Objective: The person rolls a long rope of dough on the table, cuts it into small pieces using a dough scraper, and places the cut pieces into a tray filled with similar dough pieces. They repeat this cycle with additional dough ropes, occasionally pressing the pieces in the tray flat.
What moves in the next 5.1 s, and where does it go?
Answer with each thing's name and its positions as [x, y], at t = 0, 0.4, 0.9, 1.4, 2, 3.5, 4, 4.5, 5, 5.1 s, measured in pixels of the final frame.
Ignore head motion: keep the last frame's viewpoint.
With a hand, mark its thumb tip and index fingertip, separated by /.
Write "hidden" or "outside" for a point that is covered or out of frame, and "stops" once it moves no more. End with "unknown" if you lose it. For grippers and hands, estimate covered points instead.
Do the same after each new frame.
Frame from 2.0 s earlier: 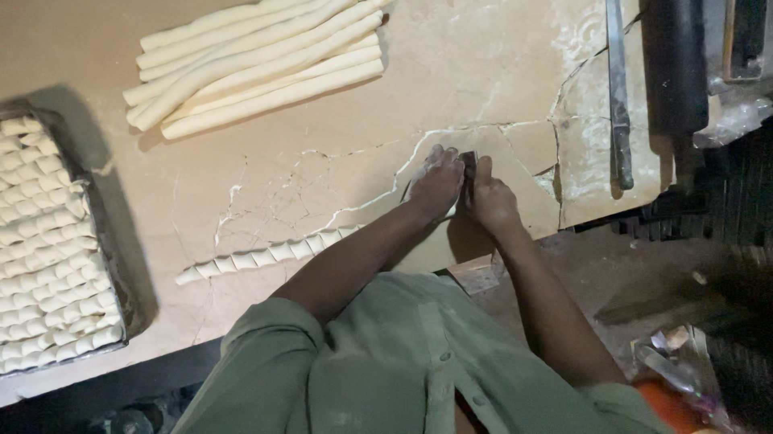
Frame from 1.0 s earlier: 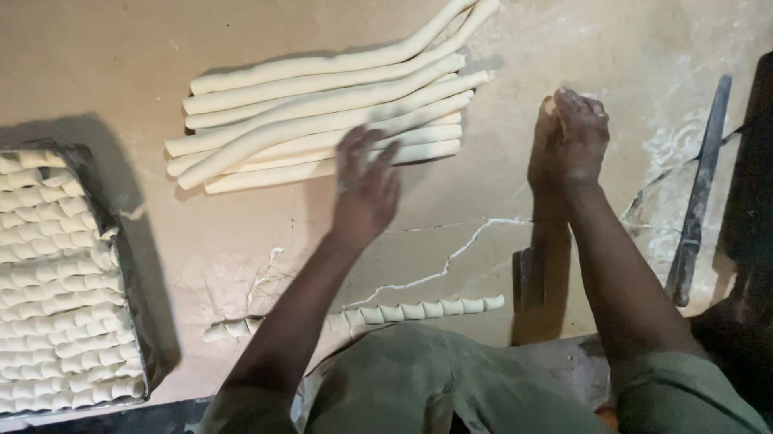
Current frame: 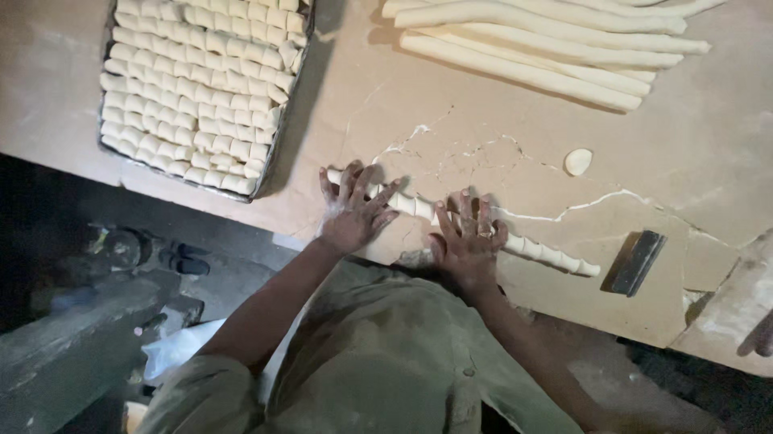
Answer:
segmented dough rope: [444, 217] [408, 152] [235, 20] [241, 22] hidden hidden hidden hidden hidden hidden
round dough lump: [579, 162] [579, 162] [579, 162] [579, 162] [579, 162] [579, 162] [679, 198] [666, 197] stops
long dough rope: [519, 72] [519, 72] [519, 72] [519, 72] [519, 72] [509, 114] [479, 171] [452, 230] [478, 184] [474, 222]
left hand: [398, 213]/[401, 179] [389, 152]/[402, 128] [212, 33]/outside [226, 45]/outside [529, 280]/[563, 257] [482, 126]/[499, 86] [569, 167]/[579, 124] [488, 275]/[507, 240] [484, 175]/[501, 135] [451, 247]/[478, 213]
right hand: [436, 237]/[444, 207] [428, 174]/[440, 157] [270, 66]/[271, 15] [311, 92]/[325, 62] [578, 275]/[585, 253] [536, 159]/[576, 134] [626, 202]/[670, 181] [503, 257]/[532, 225] [545, 177]/[571, 144] [524, 244]/[554, 219]

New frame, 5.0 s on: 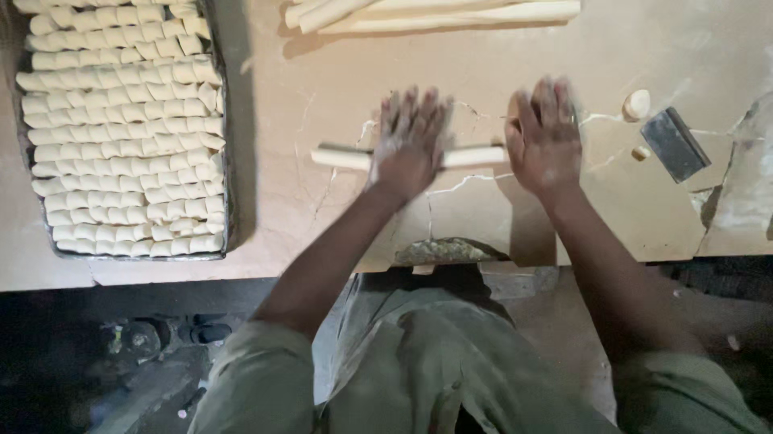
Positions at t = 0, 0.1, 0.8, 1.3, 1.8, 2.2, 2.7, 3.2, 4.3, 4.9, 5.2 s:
metal dough scraper: [674, 145] [674, 145] [674, 145] [674, 145] [674, 145] [674, 145] [674, 145] [674, 145] [583, 184] [329, 196] [371, 199]
long dough rope: [444, 158] [453, 197] [437, 181] [442, 152] [449, 209] [441, 161] [445, 214] [450, 129] [434, 195] [431, 202] [442, 200]
left hand: [447, 147]/[449, 100] [440, 230]/[454, 187] [380, 194]/[384, 154] [345, 123]/[326, 86] [356, 250]/[333, 216] [431, 143]/[427, 102] [387, 249]/[387, 215] [326, 93]/[304, 48] [333, 200]/[331, 183] [320, 209]/[317, 189] [341, 211]/[343, 179]
right hand: [507, 127]/[521, 84] [512, 202]/[533, 166] [468, 175]/[482, 135] [515, 106]/[544, 64] [509, 241]/[527, 202] [449, 136]/[472, 96] [519, 239]/[535, 208] [550, 84]/[590, 41] [563, 198]/[588, 182] [349, 219]/[357, 174] [376, 213]/[386, 176]

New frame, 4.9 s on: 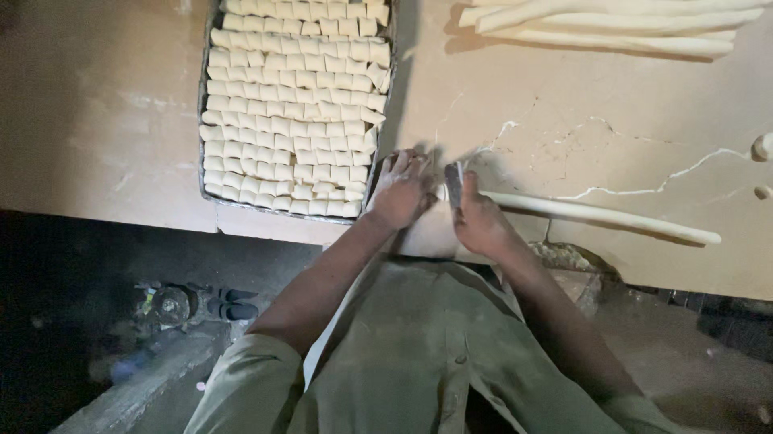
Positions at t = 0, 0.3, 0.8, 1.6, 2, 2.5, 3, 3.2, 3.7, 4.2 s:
metal dough scraper: [454, 187] [493, 196] [521, 199] [589, 208] [600, 217] [636, 220] [672, 227] [697, 232] [720, 240] [739, 246]
long dough rope: [556, 207] [566, 208] [572, 209] [562, 209] [574, 212] [546, 203] [553, 205] [554, 206] [548, 205] [561, 206]
left hand: [432, 199]/[432, 181] [452, 205]/[459, 176] [479, 207]/[483, 182] [532, 218]/[534, 193] [564, 225]/[569, 193] [596, 231]/[596, 203] [625, 234]/[627, 208] [639, 237]/[641, 209] [663, 241]/[668, 219] [501, 190]/[487, 153]
right hand: [461, 213]/[476, 173] [486, 211]/[502, 179] [518, 218]/[534, 185] [574, 220]/[592, 194] [599, 231]/[608, 197] [622, 243]/[650, 217] [662, 241]/[692, 216] [675, 248]/[697, 228] [711, 257]/[722, 263] [637, 227]/[645, 204]

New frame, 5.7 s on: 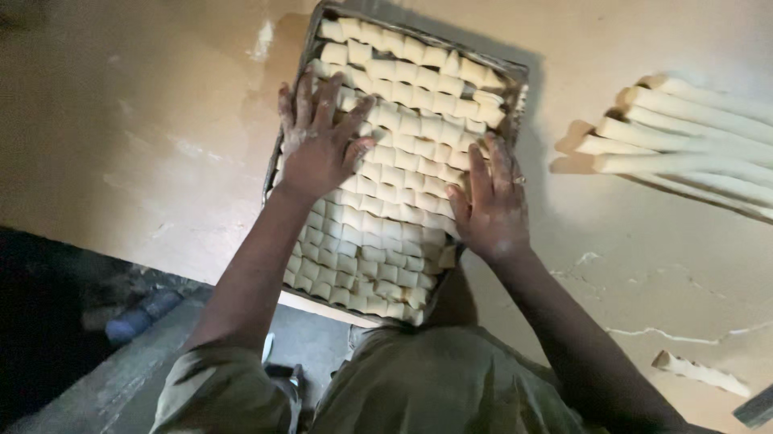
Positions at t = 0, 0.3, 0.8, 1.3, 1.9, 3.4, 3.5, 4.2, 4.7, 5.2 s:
metal dough scraper: [757, 410] [757, 410] [757, 410] [757, 410] hidden outside outside outside stops
round dough lump: outside outside outside outside hidden [649, 295] [593, 304] [482, 116] [492, 113] [492, 113]
short strip of cut dough: [703, 374] [703, 374] [710, 373] [569, 275] [403, 105] hidden hidden hidden hidden hidden
long dough rope: [707, 195] [707, 195] [707, 195] [707, 195] [707, 195] [707, 195] [707, 195] [707, 195] [707, 195] [701, 247]
long dough rope: hidden hidden hidden hidden hidden [737, 178] [737, 178] [737, 178] [731, 186] [648, 205]
long dough rope: hidden hidden hidden hidden hidden hidden hidden hidden [741, 171] [671, 181]
left hand: [369, 138]/[369, 96] [491, 226]/[500, 185] [655, 389]/[696, 372] [548, 272]/[564, 245] [365, 114]/[354, 61] [641, 298]/[640, 285] [590, 299]/[588, 293] [473, 129]/[477, 101] [689, 179]/[731, 138] [745, 209]/outside
right hand: [453, 190]/[475, 152] [520, 297]/[529, 271] [718, 390]/[754, 377] [568, 279]/[571, 261] [433, 153]/[431, 128] [772, 350]/outside [765, 345]/outside [606, 297]/[655, 270] outside outside

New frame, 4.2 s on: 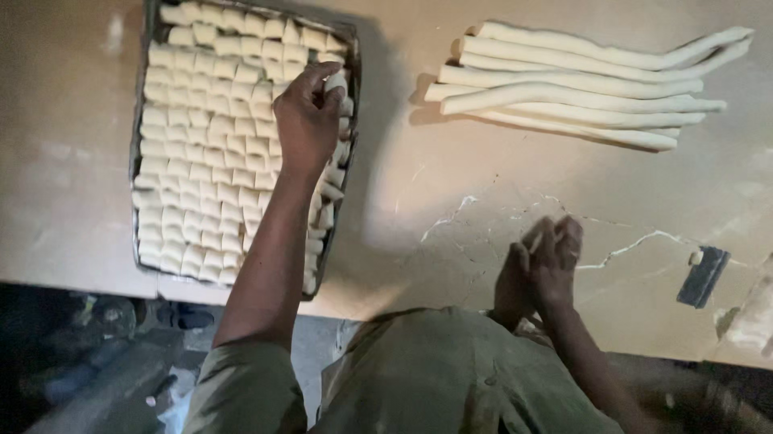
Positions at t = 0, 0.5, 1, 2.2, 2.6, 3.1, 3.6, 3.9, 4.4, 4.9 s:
long dough rope: [574, 130] [574, 130] [573, 183] [510, 259] [535, 257] [521, 297] [548, 236] [525, 285] [543, 238] [517, 289]
long dough rope: [574, 117] [577, 120] [509, 147] [529, 156] stops
long dough rope: hidden [583, 107] [524, 122] [557, 142] stops
left hand: [335, 98]/[332, 71] [543, 121]/[565, 78] [594, 139]/[611, 97] [495, 270]/[504, 232] [479, 228]/[484, 187] [434, 321]/[442, 285] [437, 175]/[423, 131] [418, 292]/[405, 260] [507, 190]/[490, 148] [471, 305]/[457, 273]
right hand: [515, 250]/[548, 214] [621, 84]/[670, 49] [636, 140]/[675, 99] [503, 267]/[512, 233] [507, 229]/[542, 198] [539, 323]/[554, 295] [610, 216]/[634, 187] [566, 310]/[584, 278] [617, 216]/[657, 187] [600, 318]/[631, 294]

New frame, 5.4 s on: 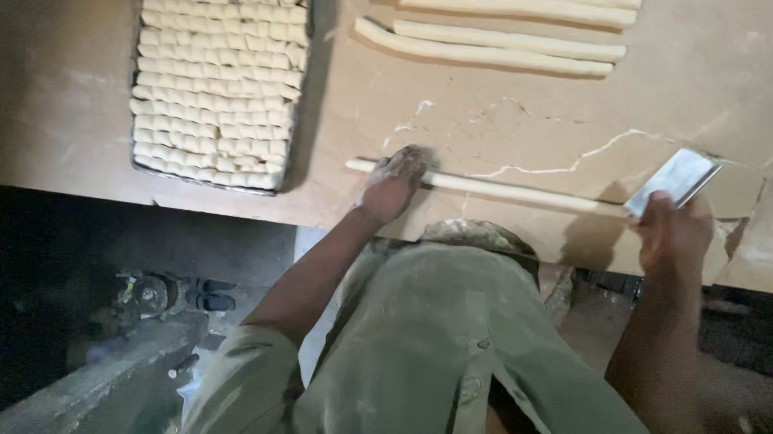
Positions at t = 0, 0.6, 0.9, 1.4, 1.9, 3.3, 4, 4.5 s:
metal dough scraper: [672, 184] [384, 165] [412, 169] [443, 178] [476, 187] [584, 212] [637, 218] [650, 229]
long dough rope: [495, 189] [496, 192] [496, 189] [507, 191] [509, 193] [475, 188] stops
left hand: [422, 181]/[425, 162] [369, 181]/[372, 159] [386, 182]/[388, 159] [415, 188]/[418, 163] [448, 197]/[455, 170] [540, 214]/[544, 189] [588, 222]/[592, 199] [625, 230]/[627, 212]
right hand: [657, 196]/[670, 186] [391, 191]/[400, 156] [415, 192]/[429, 156] [449, 202]/[469, 160] [480, 207]/[497, 177] [581, 227]/[603, 204] [626, 228]/[649, 206] [663, 241]/[678, 253]

